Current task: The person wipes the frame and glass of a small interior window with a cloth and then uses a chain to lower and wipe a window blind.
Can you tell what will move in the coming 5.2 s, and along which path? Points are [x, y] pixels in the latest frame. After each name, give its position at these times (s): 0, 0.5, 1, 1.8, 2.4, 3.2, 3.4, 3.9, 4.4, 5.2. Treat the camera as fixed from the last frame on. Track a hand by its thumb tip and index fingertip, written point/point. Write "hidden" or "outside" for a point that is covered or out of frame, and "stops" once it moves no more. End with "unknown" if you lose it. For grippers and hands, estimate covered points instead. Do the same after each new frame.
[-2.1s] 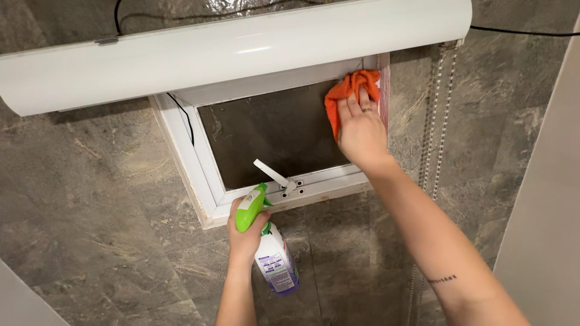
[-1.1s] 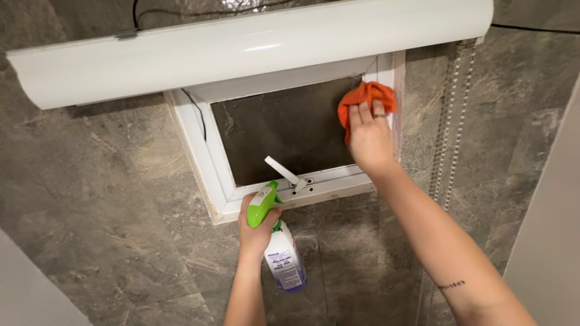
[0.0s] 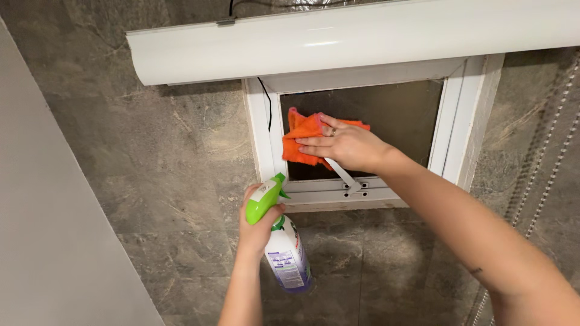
orange cloth: [308, 136] [384, 98] [315, 103] [372, 81] [359, 78] [323, 91] [288, 84] [341, 87] [462, 71] [482, 70]
spray bottle with green trigger: [281, 243] [281, 242] [280, 242] [275, 241] [276, 235] [275, 235] [276, 235] [318, 241] [382, 243] [393, 238]
left hand: [281, 208]/[275, 189] [278, 206]/[272, 188] [278, 206]/[269, 189] [275, 206]/[269, 188] [275, 204]/[268, 188] [277, 205]/[272, 191] [276, 205]/[271, 190] [321, 204]/[313, 187] [394, 208]/[388, 193] [404, 203]/[398, 188]
right hand: [325, 146]/[295, 143] [377, 124]/[371, 94] [328, 130]/[315, 99] [347, 106]/[361, 79] [327, 99]/[334, 80] [295, 111]/[288, 85] [278, 109]/[266, 81] [327, 110]/[321, 85] [438, 107]/[455, 81] [452, 102]/[468, 71]

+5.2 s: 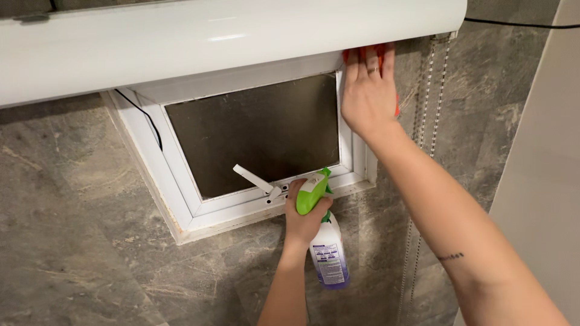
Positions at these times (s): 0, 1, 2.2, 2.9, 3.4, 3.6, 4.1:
orange cloth: [370, 54] [361, 84] [363, 127] [370, 104] [370, 122] [364, 164] [351, 182]
spray bottle with green trigger: [324, 237] [323, 235] [322, 235] [323, 239] [326, 241] [325, 241] [315, 248]
left hand: [328, 199]/[320, 184] [325, 199]/[318, 185] [325, 197]/[318, 183] [326, 200]/[317, 185] [328, 201]/[319, 187] [328, 202]/[319, 189] [320, 213]/[306, 199]
right hand: [351, 88]/[358, 57] [318, 93]/[327, 63] [366, 153]/[360, 120] [372, 139]/[369, 115] [371, 156]/[368, 138] [371, 187]/[365, 169] [353, 185]/[355, 175]

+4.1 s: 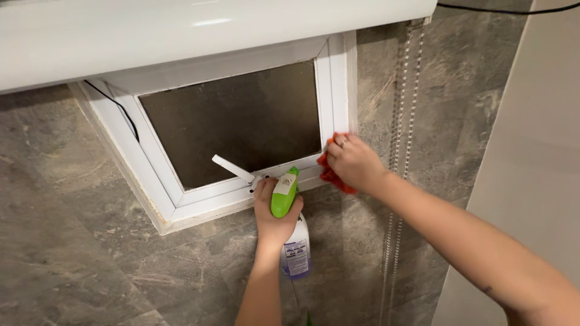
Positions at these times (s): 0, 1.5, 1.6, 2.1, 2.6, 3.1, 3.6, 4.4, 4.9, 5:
orange cloth: [330, 167] [345, 162] [350, 166] [344, 166] [333, 164] [236, 202] [179, 213] [146, 244] [83, 148] [69, 121]
spray bottle with green trigger: [294, 231] [278, 251] [272, 261] [261, 267] [254, 274] [194, 322] outside outside outside outside
left hand: [298, 197]/[285, 184] [275, 219]/[264, 200] [268, 229]/[258, 209] [256, 236]/[247, 221] [246, 241]/[235, 226] [185, 286]/[169, 275] [161, 301]/[145, 290] [123, 318]/[105, 303] [108, 318]/[90, 303] [107, 317]/[89, 302]
right hand: [332, 170]/[334, 160] [345, 188]/[341, 170] [330, 189]/[327, 171] [322, 182]/[321, 172] [324, 183]/[318, 175] [226, 226]/[218, 204] [171, 243]/[160, 227] [150, 216]/[146, 206] [82, 157]/[81, 113] [68, 137]/[73, 87]

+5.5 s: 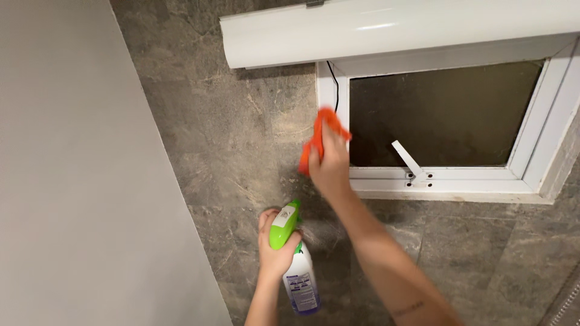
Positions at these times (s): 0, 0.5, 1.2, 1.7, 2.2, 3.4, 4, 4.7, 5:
orange cloth: [321, 134] [324, 156] [302, 118] [310, 214] [476, 214] [346, 244] [535, 115] [520, 160] [540, 94]
spray bottle with green trigger: [297, 264] [296, 265] [264, 290] [287, 293] [355, 291] [344, 285] [427, 264] [425, 242] [422, 243]
left hand: [298, 232]/[290, 217] [295, 233]/[287, 217] [262, 258]/[253, 243] [287, 259]/[278, 244] [356, 263]/[349, 246] [346, 261]/[340, 245] [443, 228]/[426, 210] [436, 203]/[426, 191] [436, 204]/[427, 192]
right hand: [316, 147]/[326, 120] [314, 167]/[329, 140] [289, 152]/[291, 121] [311, 237]/[297, 217] [438, 219]/[460, 197] [345, 277]/[333, 260] [501, 131]/[530, 95] [478, 176]/[522, 142] [487, 113]/[540, 83]

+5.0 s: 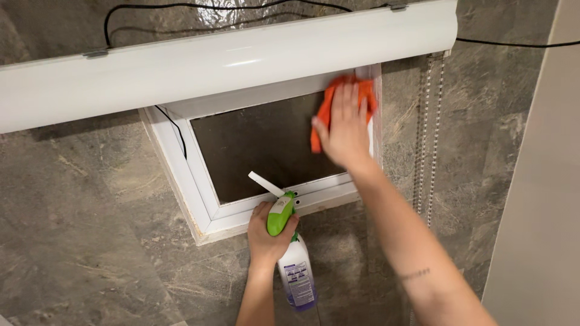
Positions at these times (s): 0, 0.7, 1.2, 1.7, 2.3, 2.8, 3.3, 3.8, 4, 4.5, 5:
orange cloth: [343, 103] [345, 87] [340, 84] [338, 88] [173, 116] [213, 218] [252, 218] [336, 196] [366, 191] [430, 213] [431, 197]
spray bottle with green trigger: [293, 257] [291, 254] [289, 253] [286, 254] [224, 315] outside outside [253, 312] [286, 301] [383, 288] [425, 272]
beaded blind chain: [428, 168] [428, 168] [428, 168] [428, 168] [428, 168] [428, 168] [428, 168] [428, 168] [428, 168] [437, 189] [439, 164]
left hand: [295, 215]/[286, 206] [296, 214]/[285, 207] [293, 213]/[283, 205] [290, 215]/[282, 206] [218, 277]/[204, 265] [190, 307]/[176, 296] [212, 297]/[198, 285] [240, 273]/[227, 262] [278, 263]/[267, 248] [383, 245]/[376, 231] [432, 227]/[421, 214]
right hand: [315, 124]/[341, 95] [329, 86]/[350, 70] [334, 78]/[339, 60] [326, 93]/[330, 90] [145, 130]/[139, 106] [206, 240]/[197, 218] [241, 242]/[237, 229] [334, 220]/[325, 200] [367, 211]/[361, 191] [425, 188]/[431, 192] [415, 173]/[409, 179]

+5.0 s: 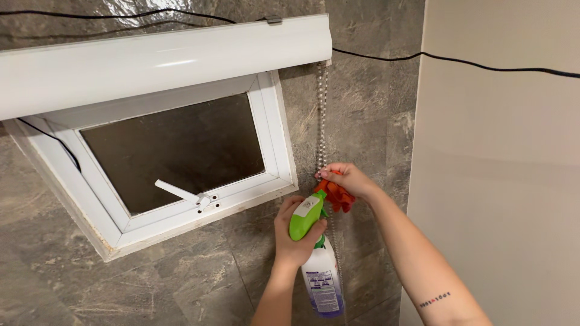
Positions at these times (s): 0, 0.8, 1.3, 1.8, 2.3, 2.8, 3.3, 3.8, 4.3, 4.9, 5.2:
orange cloth: [337, 194] [361, 265] [368, 254] [341, 175] [335, 182] [345, 256] [353, 292] outside [111, 274] [272, 214] [138, 272]
spray bottle with green trigger: [318, 263] [332, 245] [324, 250] [306, 263] [285, 261] [252, 285] [237, 320] outside outside outside outside
beaded blind chain: [323, 168] [339, 185] [346, 186] [329, 177] [329, 179] [332, 190] [334, 194] [323, 185] stops
gray striped roller blind: hidden [176, 131] [174, 151] [174, 151] [174, 151] [165, 176] [175, 181] [170, 182] [170, 182] [166, 183] [168, 187]
left hand: [323, 222]/[317, 212] [334, 207]/[329, 198] [325, 214]/[320, 203] [307, 226]/[304, 216] [275, 225]/[269, 212] [231, 250]/[225, 237] [220, 280]/[210, 266] [185, 299]/[176, 288] outside/[96, 318] outside/[85, 315] outside/[89, 311]
right hand: [323, 173]/[320, 178] [353, 249]/[357, 252] [365, 241]/[364, 227] [331, 148]/[326, 146] [330, 159]/[325, 163] [340, 236]/[338, 238] [346, 270]/[347, 269] [335, 307]/[324, 312] [120, 311]/[93, 291] [256, 236]/[248, 213] [148, 298]/[120, 281]

